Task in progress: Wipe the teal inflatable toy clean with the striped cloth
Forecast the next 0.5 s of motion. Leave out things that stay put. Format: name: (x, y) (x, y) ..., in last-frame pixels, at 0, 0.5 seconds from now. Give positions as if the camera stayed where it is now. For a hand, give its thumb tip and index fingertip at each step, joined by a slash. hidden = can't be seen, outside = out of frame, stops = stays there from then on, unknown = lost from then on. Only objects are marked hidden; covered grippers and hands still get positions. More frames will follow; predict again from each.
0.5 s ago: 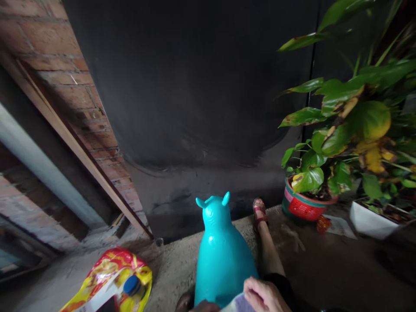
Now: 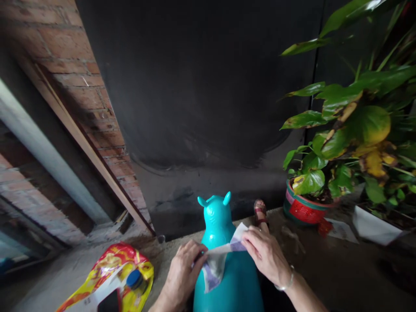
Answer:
white and purple striped cloth: (221, 257) (226, 280)
left hand: (207, 257)/(208, 256) outside/(220, 289)
right hand: (245, 243)/(243, 248) (247, 284)/(241, 269)

